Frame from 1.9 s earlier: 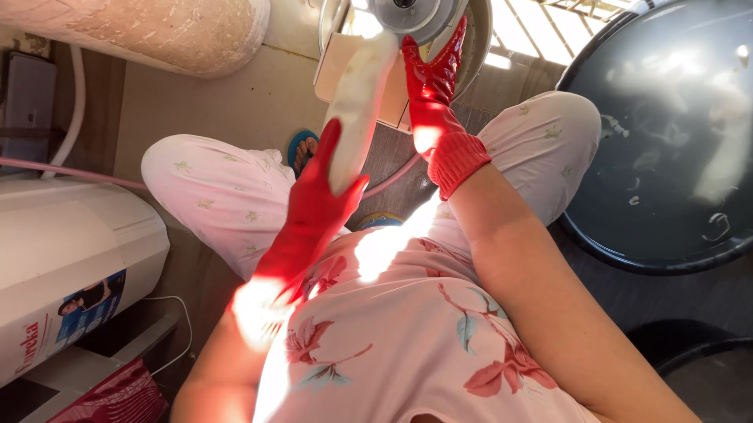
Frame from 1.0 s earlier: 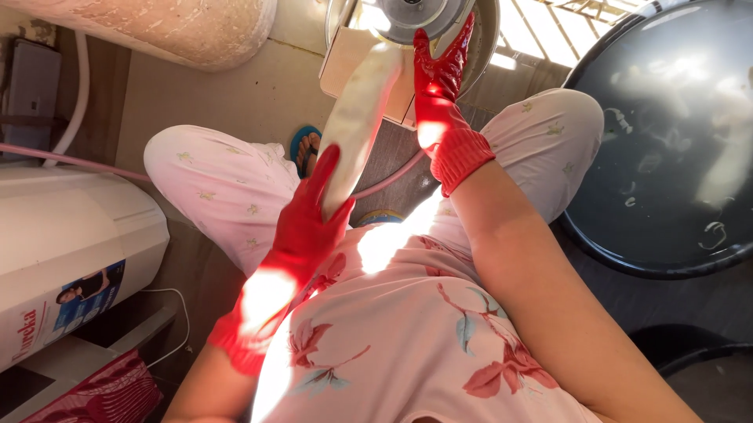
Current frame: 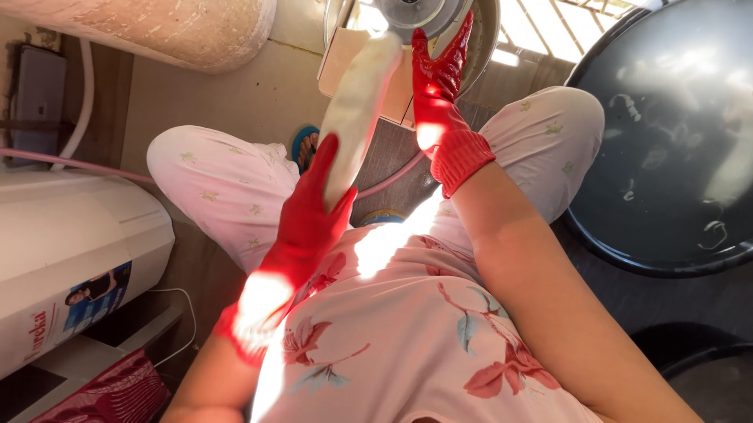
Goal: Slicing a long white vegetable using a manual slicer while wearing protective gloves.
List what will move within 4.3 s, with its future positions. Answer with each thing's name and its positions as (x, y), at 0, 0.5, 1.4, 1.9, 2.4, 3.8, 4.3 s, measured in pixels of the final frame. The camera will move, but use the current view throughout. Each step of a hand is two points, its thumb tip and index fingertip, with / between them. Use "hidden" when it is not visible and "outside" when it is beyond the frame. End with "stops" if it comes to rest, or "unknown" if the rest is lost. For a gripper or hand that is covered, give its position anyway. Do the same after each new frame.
long white peeled vegetable: (355, 116) (356, 117) (365, 95) (364, 100) (360, 104) (369, 81) (375, 76)
left hand: (352, 196)/(332, 141) (354, 198)/(335, 143) (362, 175)/(340, 117) (358, 181)/(337, 126) (357, 183)/(336, 128) (367, 165)/(345, 105) (370, 158)/(350, 96)

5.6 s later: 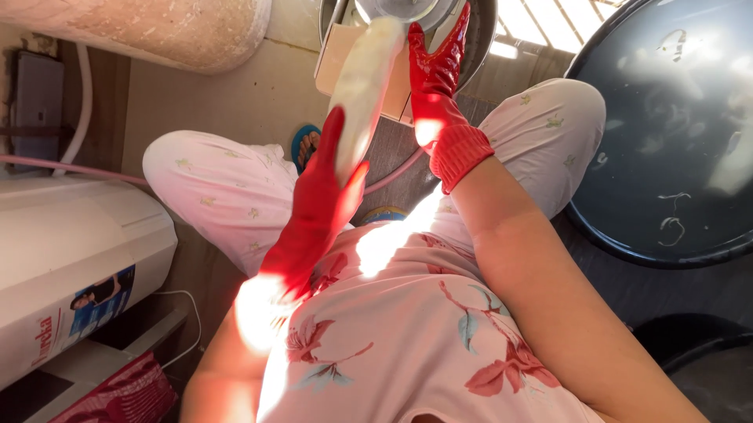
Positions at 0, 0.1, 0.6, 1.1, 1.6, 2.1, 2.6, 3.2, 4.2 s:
long white peeled vegetable: (362, 96) (371, 62) (371, 61) (372, 63) (375, 61) (369, 63) (368, 61) (358, 104) (353, 104)
left hand: (362, 174)/(336, 119) (369, 149)/(343, 88) (367, 148)/(342, 88) (367, 149)/(343, 91) (367, 145)/(341, 82) (365, 147)/(337, 81) (364, 146)/(336, 81) (356, 177)/(328, 119) (353, 176)/(334, 123)

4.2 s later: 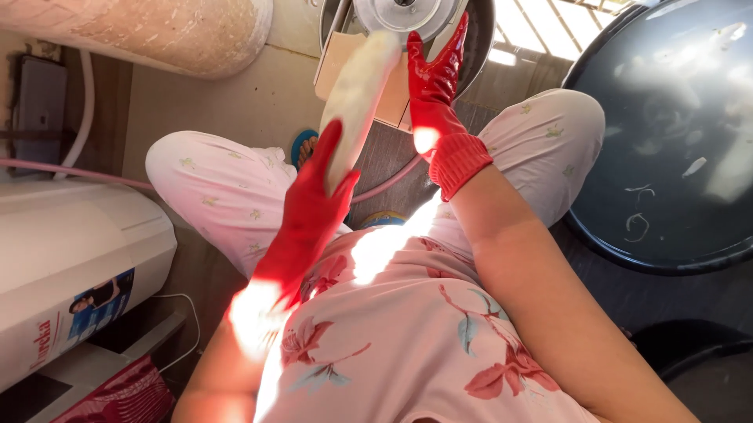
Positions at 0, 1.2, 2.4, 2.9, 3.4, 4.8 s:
long white peeled vegetable: (355, 109) (359, 101) (366, 82) (365, 86) (359, 92) (363, 76)
left hand: (354, 181)/(336, 128) (361, 170)/(342, 121) (367, 153)/(341, 102) (365, 158)/(340, 105) (361, 165)/(338, 110) (364, 145)/(338, 90)

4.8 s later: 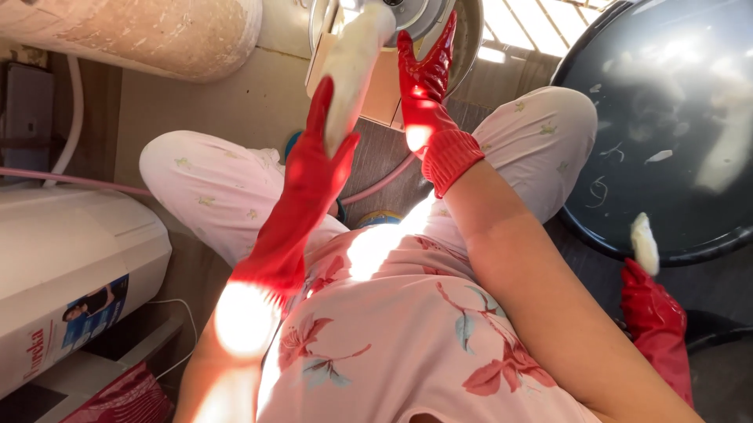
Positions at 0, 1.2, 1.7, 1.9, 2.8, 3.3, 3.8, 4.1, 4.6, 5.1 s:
long white peeled vegetable: (352, 75) (349, 105) (354, 94) (351, 81) (358, 66) (356, 77) (353, 77) (359, 84) (357, 75) (359, 60)
left hand: (354, 144)/(326, 90) (353, 168)/(326, 116) (362, 153)/(331, 99) (356, 149)/(328, 94) (356, 139)/(325, 81) (358, 146)/(327, 89) (358, 145)/(327, 89) (360, 148)/(327, 92) (361, 140)/(328, 84) (367, 128)/(332, 72)

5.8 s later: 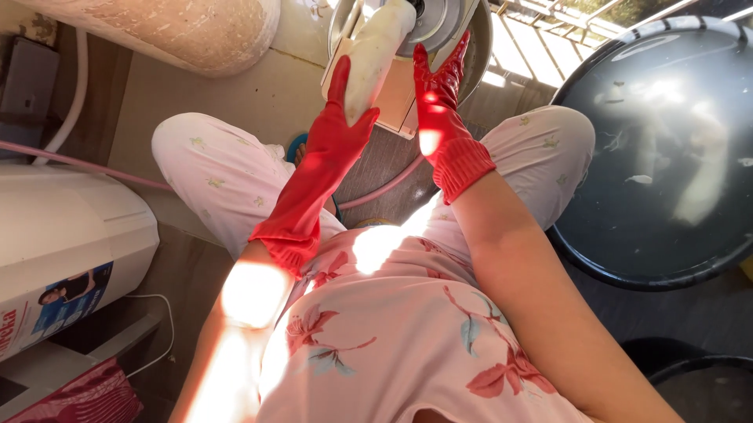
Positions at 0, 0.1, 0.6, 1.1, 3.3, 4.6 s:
long white peeled vegetable: (373, 59) (368, 61) (380, 96) (367, 100) (362, 113) (347, 125)
left hand: (372, 118)/(340, 64) (370, 119)/(335, 66) (388, 136)/(375, 98) (366, 96)/(348, 69) (368, 124)/(337, 86) (353, 149)/(325, 105)
right hand: (417, 53)/(468, 32) (419, 54)/(467, 36) (385, 84)/(378, 45) (392, 106)/(398, 73) (413, 142)/(419, 143) (397, 50)/(459, 22)

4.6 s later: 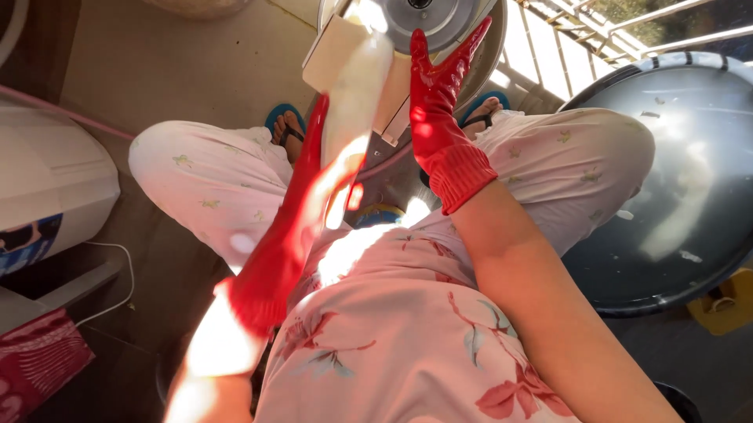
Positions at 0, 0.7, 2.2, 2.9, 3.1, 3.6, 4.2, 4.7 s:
long white peeled vegetable: (353, 123) (375, 108) (379, 85) (364, 118) (375, 110) (379, 97) (381, 74) (379, 79)
left hand: (357, 153)/(330, 93) (374, 139)/(346, 81) (380, 117)/(349, 59) (369, 144)/(339, 86) (373, 142)/(345, 83) (381, 121)/(347, 68) (384, 103)/(352, 47) (382, 106)/(352, 52)
right hand: (412, 35)/(484, 18) (411, 32)/(485, 16) (408, 36)/(468, 26) stops

